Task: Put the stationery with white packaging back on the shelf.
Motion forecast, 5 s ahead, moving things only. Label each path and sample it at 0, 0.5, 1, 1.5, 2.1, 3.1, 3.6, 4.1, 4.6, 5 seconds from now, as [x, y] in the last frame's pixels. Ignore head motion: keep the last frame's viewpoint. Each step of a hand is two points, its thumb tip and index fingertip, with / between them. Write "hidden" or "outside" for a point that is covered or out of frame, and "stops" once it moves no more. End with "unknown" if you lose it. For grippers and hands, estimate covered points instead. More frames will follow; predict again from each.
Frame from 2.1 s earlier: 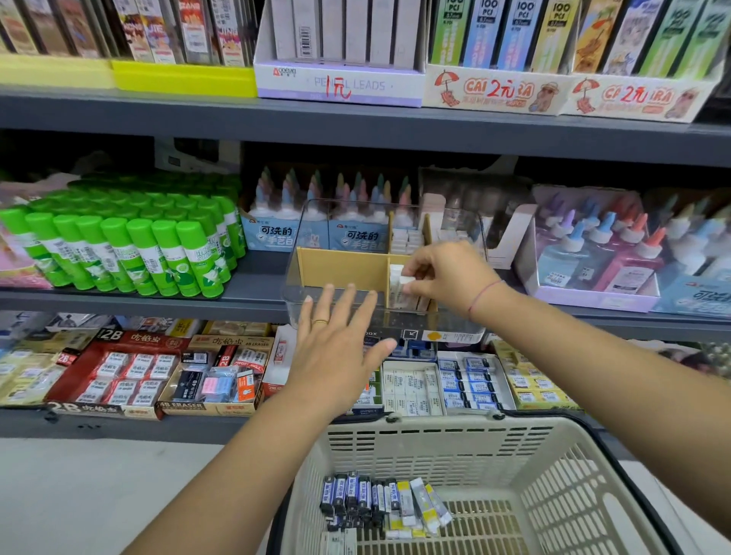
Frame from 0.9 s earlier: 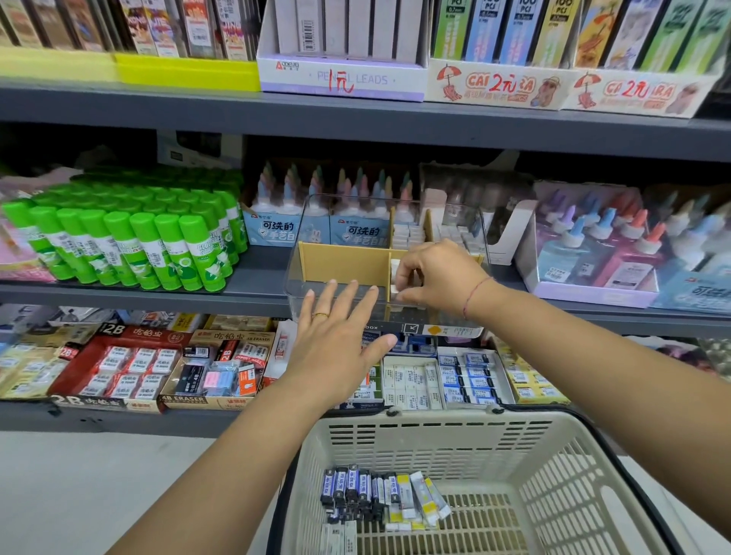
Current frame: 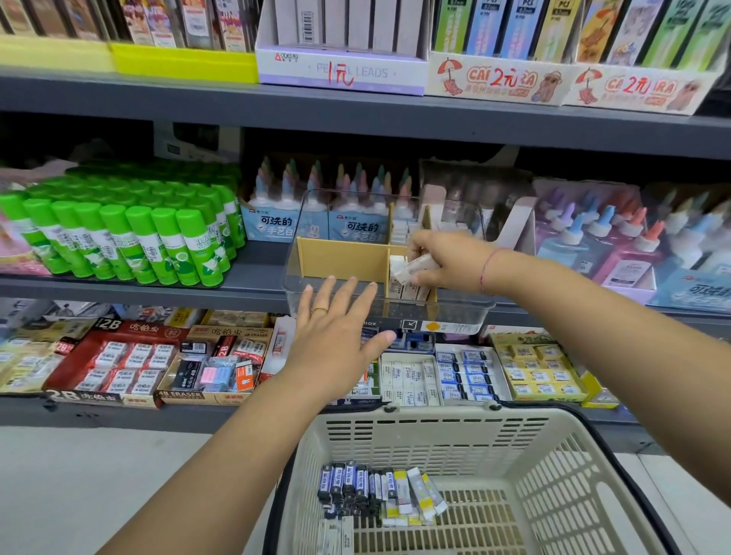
white eraser: [416, 268] [397, 280] [409, 264] [411, 283] [411, 283] [411, 283] [411, 283] hidden hidden hidden
bunch of white erasers: [336, 536] [336, 536] [336, 536] [336, 536] [330, 538] [346, 553] [421, 416] [401, 348] [364, 314] [365, 321]
white eraser: hidden hidden hidden hidden hidden hidden hidden [427, 282] [411, 275] [410, 276]
left hand: [391, 323]/[374, 274] [391, 324]/[374, 274] [385, 345]/[372, 299] [329, 457]/[302, 407] [325, 456]/[300, 409] [330, 455]/[306, 412] [419, 374]/[411, 361] [410, 326]/[412, 316] [389, 304]/[387, 303] [395, 315]/[389, 314]
right hand: [407, 277]/[409, 266] [390, 285]/[399, 272] [397, 268]/[410, 259] [337, 535]/[357, 530] [313, 519]/[348, 521] [325, 544]/[345, 552] [386, 407]/[400, 416] [431, 304]/[433, 302] [407, 273]/[411, 264] [401, 260]/[409, 258]

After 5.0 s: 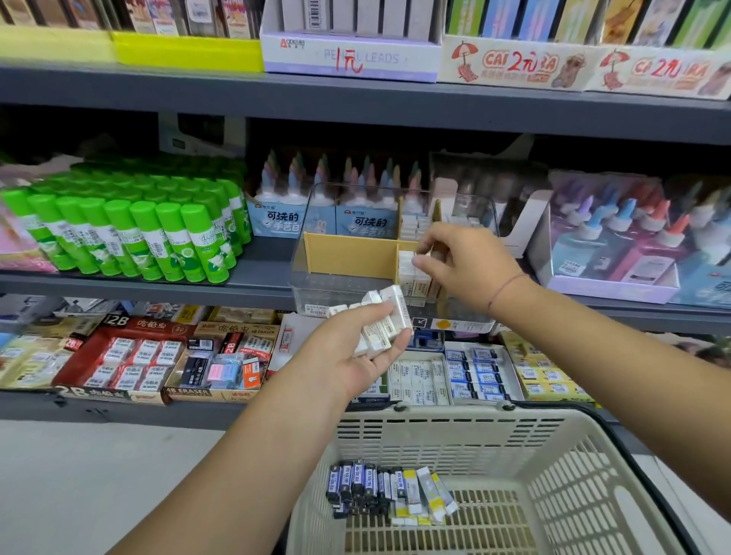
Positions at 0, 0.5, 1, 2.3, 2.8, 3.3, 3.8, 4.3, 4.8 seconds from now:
bunch of white erasers: [376, 320] [363, 319] [365, 320] [377, 320] [388, 317] [379, 318] [376, 321] [385, 317] [376, 299]
white eraser: [420, 272] [436, 259] [409, 277] [423, 272] [423, 274] [423, 276] [423, 276] hidden hidden
white eraser: hidden hidden hidden hidden [417, 310] [449, 277] [439, 279] hidden hidden
left hand: [406, 313]/[399, 311] [389, 307]/[391, 308] [394, 305]/[389, 306] [402, 308]/[400, 307] [419, 298]/[427, 301] [398, 298]/[411, 310] [396, 301]/[405, 308] [418, 297]/[425, 301] [395, 281]/[429, 297]
right hand: [411, 255]/[419, 254] [440, 247]/[445, 242] [407, 285]/[409, 271] [418, 290]/[431, 278] [408, 288]/[404, 288] [444, 263]/[451, 252] [424, 294]/[437, 278] [403, 282]/[397, 294] [384, 326]/[400, 301]

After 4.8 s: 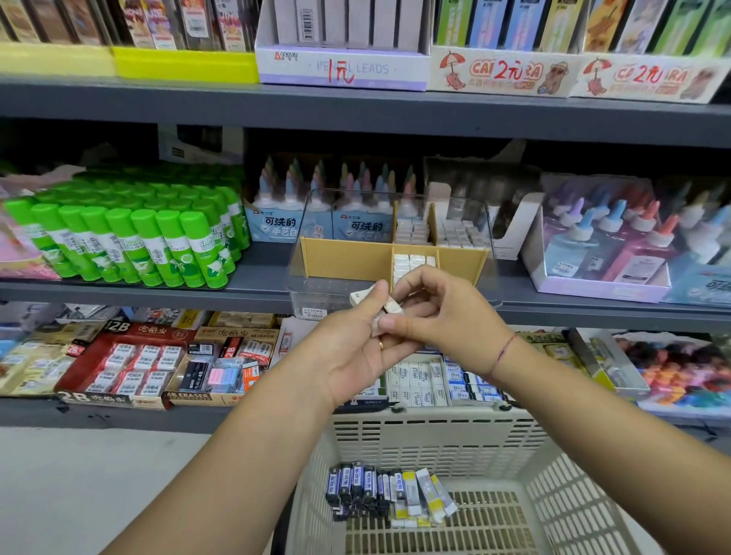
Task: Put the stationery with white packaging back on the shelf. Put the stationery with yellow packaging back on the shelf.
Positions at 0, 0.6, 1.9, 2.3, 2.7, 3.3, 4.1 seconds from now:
bunch of white erasers: [368, 301] [363, 315] hidden hidden hidden hidden hidden
white eraser: [388, 309] [411, 284] [431, 282] [417, 284] [433, 291] stops
left hand: [389, 283]/[422, 299] [365, 299]/[372, 304] [403, 330]/[378, 274] [402, 330]/[380, 273] [375, 389]/[358, 349] [347, 452]/[318, 402] [346, 452]/[318, 402]
right hand: [378, 327]/[394, 303] [411, 275]/[405, 267] [431, 269]/[422, 261] [413, 283]/[413, 287] [434, 399]/[432, 411] [407, 485]/[440, 501] [399, 489]/[431, 495]

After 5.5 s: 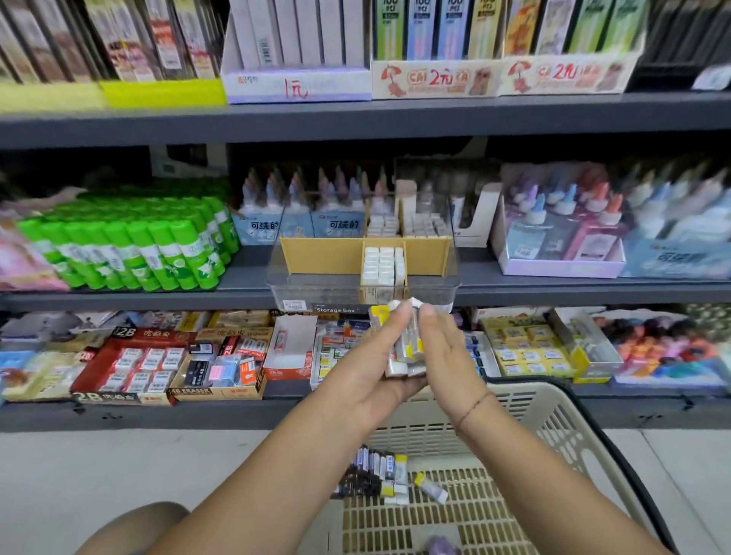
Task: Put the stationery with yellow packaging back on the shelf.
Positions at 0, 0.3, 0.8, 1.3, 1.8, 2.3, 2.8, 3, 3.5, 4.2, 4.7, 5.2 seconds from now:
bunch of yellow-tipped erasers: [402, 338] [390, 330] [370, 319] [343, 292] [348, 291] [359, 290] [354, 295] [358, 295] [354, 294] [364, 293] stops
yellow-tipped eraser: hidden hidden [411, 320] [429, 253] [411, 259] [405, 255] stops
yellow-tipped eraser: hidden hidden hidden hidden hidden [385, 295] [437, 234] [438, 246] [426, 258] stops
yellow-tipped eraser: hidden hidden hidden hidden hidden hidden hidden hidden hidden hidden [402, 289] [440, 237]
left hand: [413, 307]/[432, 314] [409, 297]/[427, 310] [401, 291]/[415, 302] [374, 276]/[385, 284] [375, 278]/[386, 288] [387, 277]/[396, 280] [379, 282]/[385, 291] [385, 286]/[390, 294] [384, 284]/[390, 294] [388, 277]/[408, 285] [390, 278]/[409, 281] [396, 288]/[406, 300]
right hand: [420, 307]/[397, 304] [405, 301]/[395, 303] [392, 309]/[387, 295] [431, 247]/[434, 242] [410, 245]/[417, 241] [377, 305]/[377, 286] [433, 231]/[437, 236] [443, 240]/[434, 231] [426, 256]/[443, 243] [388, 337]/[380, 274] [398, 307]/[386, 281] [439, 230]/[447, 232]

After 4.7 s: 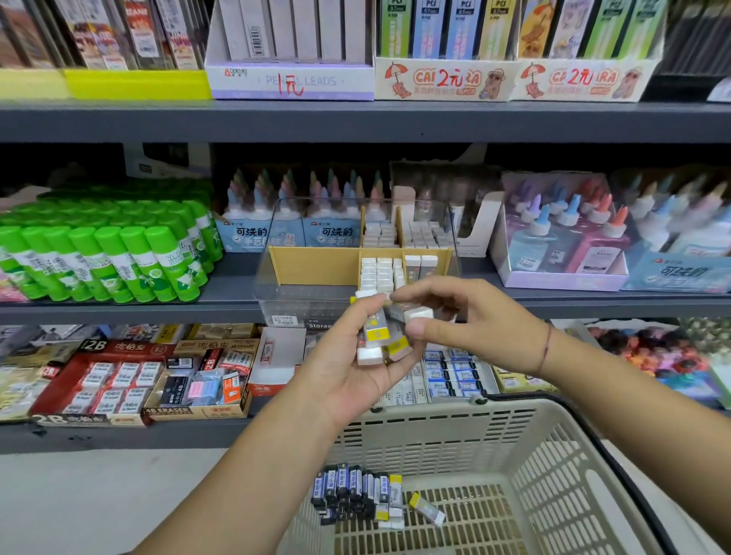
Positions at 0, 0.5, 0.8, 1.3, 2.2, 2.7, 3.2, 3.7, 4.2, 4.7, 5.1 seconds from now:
bunch of yellow-tipped erasers: [377, 331] [382, 338] [379, 335] [378, 336] [379, 334] [375, 332] [373, 333] [374, 332] [373, 330] [373, 330] [380, 352]
yellow-tipped eraser: [428, 267] [428, 267] [428, 267] [428, 267] [428, 267] [428, 267] [428, 267] [421, 277] [423, 278] [421, 280] [426, 277]
yellow-tipped eraser: [411, 312] [446, 250] [440, 262] [441, 278] [439, 282] [437, 279] [438, 276] [438, 285] stops
left hand: [395, 297]/[413, 299] [400, 307]/[410, 319] [399, 305]/[406, 317] [395, 306]/[406, 316] [396, 302]/[407, 317] [394, 303]/[404, 315] [393, 303]/[401, 315] [392, 302]/[400, 312] [389, 301]/[399, 311] [391, 301]/[400, 311] [415, 347]/[403, 342]
right hand: [405, 330]/[389, 300] [442, 242]/[450, 243] [430, 245]/[436, 239] [434, 266]/[441, 251] [430, 260]/[451, 253] [429, 265]/[448, 252] [428, 268]/[423, 242] [418, 266]/[421, 247] [419, 268]/[426, 254] [418, 261]/[429, 258] [420, 259]/[425, 252]

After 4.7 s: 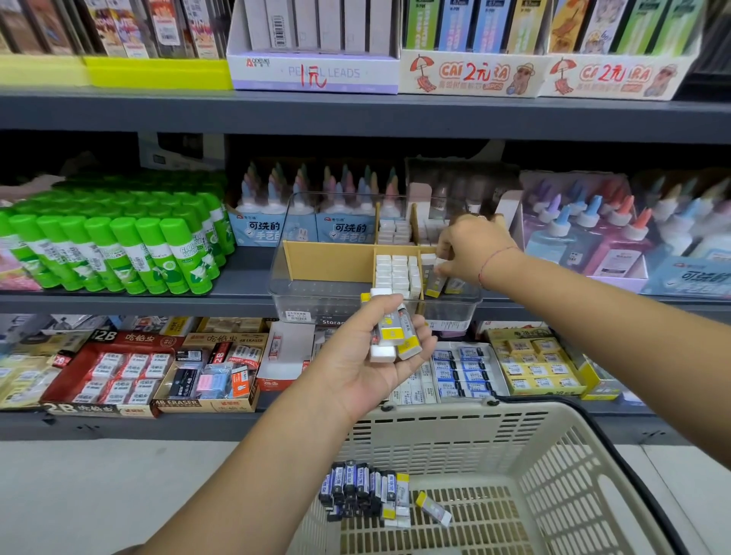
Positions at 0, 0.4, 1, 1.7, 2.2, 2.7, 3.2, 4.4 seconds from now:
bunch of yellow-tipped erasers: [391, 328] [397, 351] [421, 256] [415, 258] [415, 259] [415, 258] [413, 258] [402, 240]
yellow-tipped eraser: [437, 279] [443, 276] [449, 276] [458, 277] [458, 275] [458, 272] stops
left hand: [411, 299]/[419, 310] [433, 347]/[421, 341] [424, 287]/[421, 258] [424, 287]/[418, 255] [424, 290]/[421, 262] [422, 289]/[421, 263] [420, 289]/[424, 263] [431, 262]/[422, 243]
right hand: [434, 260]/[445, 256] [436, 258]/[441, 250] [442, 256]/[436, 250] [452, 252]/[446, 252] [437, 269]/[452, 240] [435, 280]/[435, 221] [446, 270]/[438, 245] [449, 253]/[439, 242]

